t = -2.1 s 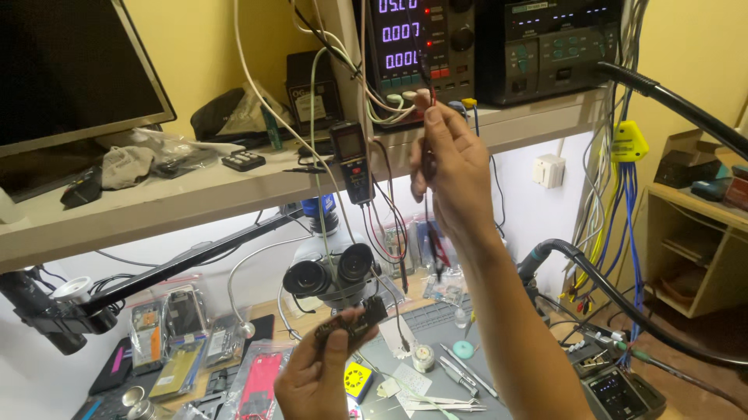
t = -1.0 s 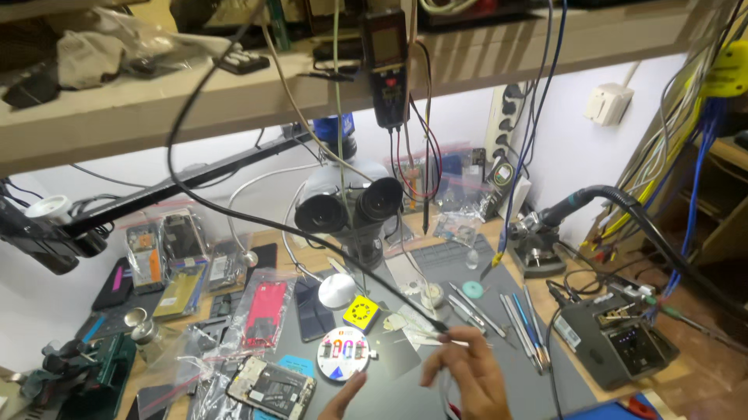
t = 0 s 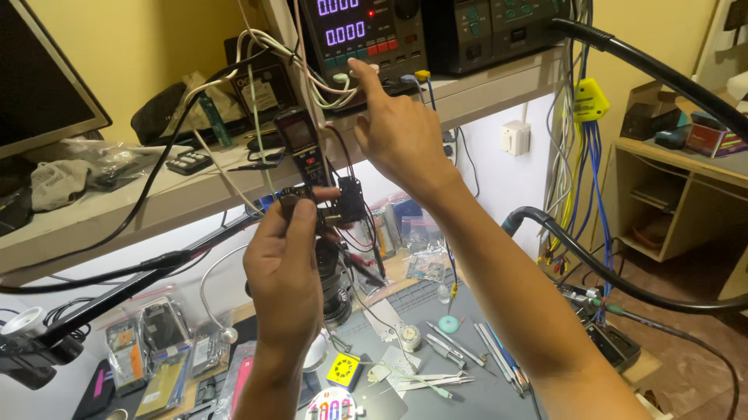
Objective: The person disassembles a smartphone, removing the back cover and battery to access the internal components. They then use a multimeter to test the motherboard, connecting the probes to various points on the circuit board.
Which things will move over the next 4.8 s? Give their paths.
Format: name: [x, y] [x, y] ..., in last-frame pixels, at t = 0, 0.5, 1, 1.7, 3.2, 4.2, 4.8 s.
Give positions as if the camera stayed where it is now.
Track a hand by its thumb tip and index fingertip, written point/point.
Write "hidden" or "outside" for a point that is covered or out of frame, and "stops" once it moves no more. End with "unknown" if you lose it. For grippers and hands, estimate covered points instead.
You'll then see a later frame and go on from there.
smartphone motherboard: [325, 203] [335, 199] [310, 393] outside [314, 419] outside [325, 415]
black test lead cable with red and black clips: [175, 258] [205, 294] outside [268, 402] outside outside outside
left hand: [306, 208]/[326, 195] [316, 202]/[332, 182] [291, 393]/[313, 383] outside outside/[312, 412] outside/[308, 412] outside/[326, 411]
right hand: [366, 120]/[358, 59] [370, 98]/[353, 55] [383, 408]/[360, 377] outside outside outside outside

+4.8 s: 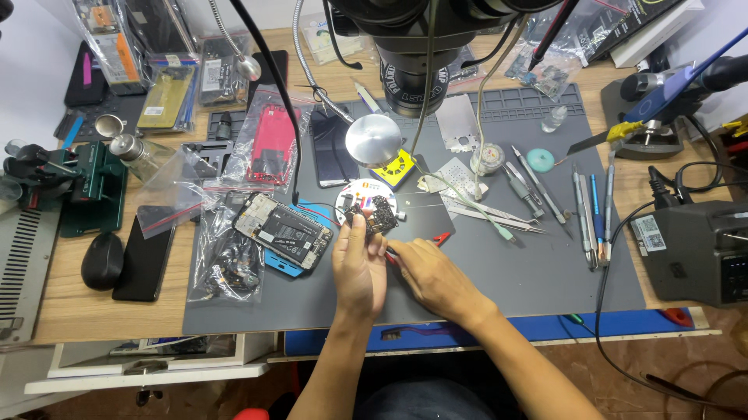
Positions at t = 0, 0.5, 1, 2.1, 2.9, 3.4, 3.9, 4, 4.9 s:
smartphone motherboard: [369, 213] [362, 213] [365, 213] [350, 239] [391, 258] [366, 252] [371, 257] [370, 257] [363, 267]
black test lead cable with red and black clips: [306, 205] [307, 199] [310, 210] [370, 189] [370, 189] [366, 195] [366, 195] [366, 195] [406, 207]
left hand: [355, 218]/[372, 209] [344, 220]/[358, 208] [344, 229]/[359, 211] [356, 259]/[347, 237] [417, 257]/[396, 245] [403, 240]/[400, 236] [408, 242]/[405, 240] [407, 243]/[404, 241] [335, 253]/[366, 231]
right hand: [396, 261]/[385, 246] [393, 261]/[393, 233] [397, 255]/[391, 242] [423, 222]/[416, 216] [433, 225]/[434, 218] [433, 264]/[425, 258] [427, 264]/[418, 258] [425, 264]/[416, 258] [406, 268]/[408, 248]

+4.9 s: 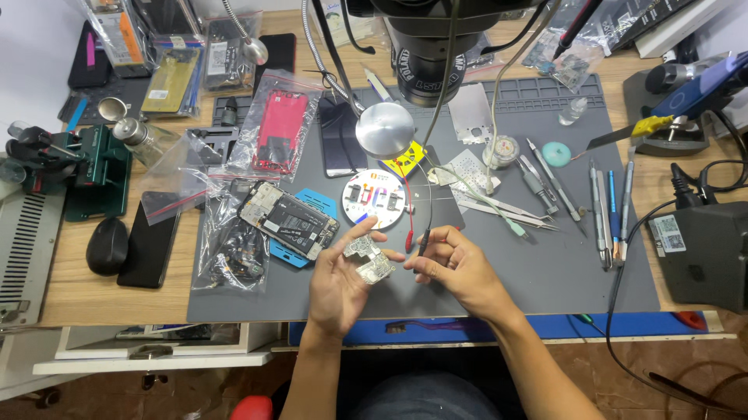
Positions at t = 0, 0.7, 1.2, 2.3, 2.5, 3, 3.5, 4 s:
smartphone motherboard: [369, 259] [372, 266] [367, 259] [379, 261] [379, 260] [374, 252] [373, 243] [367, 242]
left hand: [342, 243]/[373, 222] [376, 265]/[376, 265] [375, 268]/[371, 260] [386, 257]/[390, 253] [386, 257]/[390, 251] [374, 249]/[377, 235] [369, 247]/[374, 230] [374, 251]/[373, 225]
right hand: [414, 261]/[416, 241] [411, 264]/[412, 248] [413, 273]/[415, 257] [401, 245]/[408, 237] [400, 245]/[408, 236] [430, 227]/[431, 210] [451, 239]/[447, 228] [413, 233]/[416, 223]

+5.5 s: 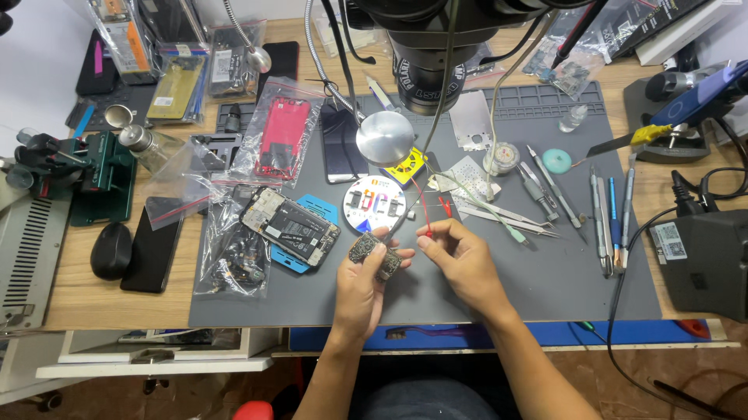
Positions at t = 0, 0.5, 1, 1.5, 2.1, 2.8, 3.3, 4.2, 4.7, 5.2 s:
smartphone motherboard: [375, 254] [378, 266] [381, 271] [374, 259] [373, 246] stops
left hand: [386, 248]/[388, 231] [384, 258]/[391, 243] [389, 249]/[392, 237] [377, 249]/[382, 234] [380, 246]/[385, 230] [380, 237]/[375, 226] stops
right hand: [421, 241]/[421, 230] [418, 232]/[414, 227] [406, 240]/[397, 235] [434, 221]/[425, 217] [406, 241]/[408, 231] [409, 243]/[408, 228] [404, 243]/[407, 230] stops

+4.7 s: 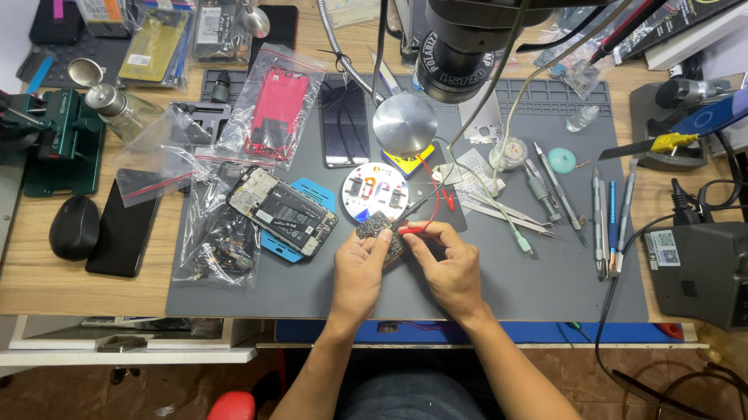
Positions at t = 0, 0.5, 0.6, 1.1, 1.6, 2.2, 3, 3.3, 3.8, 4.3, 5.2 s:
smartphone motherboard: [380, 236] [379, 235] [379, 235] [379, 235] [379, 236] [379, 236] [379, 235] [379, 235] [379, 236] [379, 238] [393, 255]
left hand: [389, 225]/[392, 214] [388, 226]/[391, 214] [386, 228]/[389, 215] [386, 229]/[389, 214] [387, 229]/[391, 214] [388, 229]/[392, 215] [387, 230]/[390, 216] [387, 228]/[391, 214] [387, 229]/[392, 214] [392, 246]/[390, 220] [391, 262]/[397, 248]
right hand: [405, 237]/[408, 226] [405, 237]/[409, 227] [404, 237]/[408, 227] [404, 237]/[408, 227] [408, 235]/[411, 225] [407, 237]/[410, 225] [404, 238]/[407, 228] [404, 238]/[408, 228] [405, 238]/[408, 231] [405, 240]/[409, 233] [413, 245]/[416, 241]

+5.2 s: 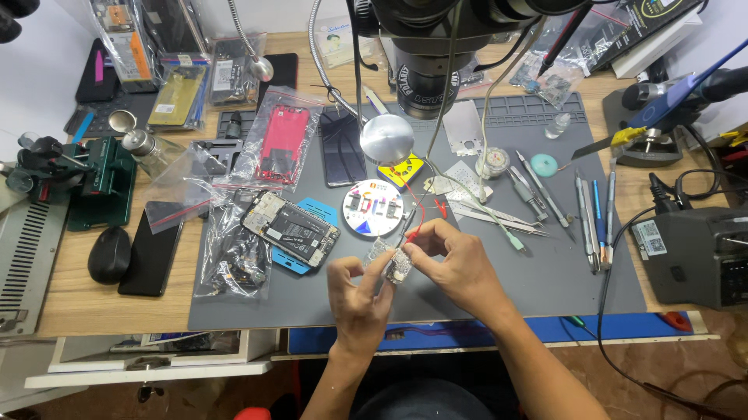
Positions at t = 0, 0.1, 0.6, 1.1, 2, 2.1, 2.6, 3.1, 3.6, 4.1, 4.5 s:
smartphone motherboard: [389, 260] [389, 266] [392, 266] [361, 268] [337, 262] [333, 261] [343, 253] [359, 255] [359, 252] [378, 279] [378, 275]
black test lead cable with red and black clips: [416, 208] [416, 209] [422, 199] [430, 212] [417, 213] [417, 212] [414, 211] [412, 220] [415, 217] [427, 211] [413, 224]
left hand: [389, 267]/[391, 253] [396, 267]/[399, 263] [393, 270]/[392, 267] [369, 271]/[361, 264] [346, 262]/[346, 252] [340, 259]/[345, 249] [329, 246]/[353, 237] [364, 252]/[375, 245] [367, 254]/[375, 243] [389, 279]/[390, 264] [389, 280]/[392, 263]
right hand: [406, 249]/[409, 245] [405, 252]/[408, 249] [408, 231]/[415, 235] [436, 252]/[429, 244] [451, 255]/[449, 250] [444, 257]/[440, 249] [416, 271]/[411, 263] [418, 264]/[411, 253] [418, 261]/[411, 249] [418, 241]/[409, 231] [409, 249]/[396, 241]

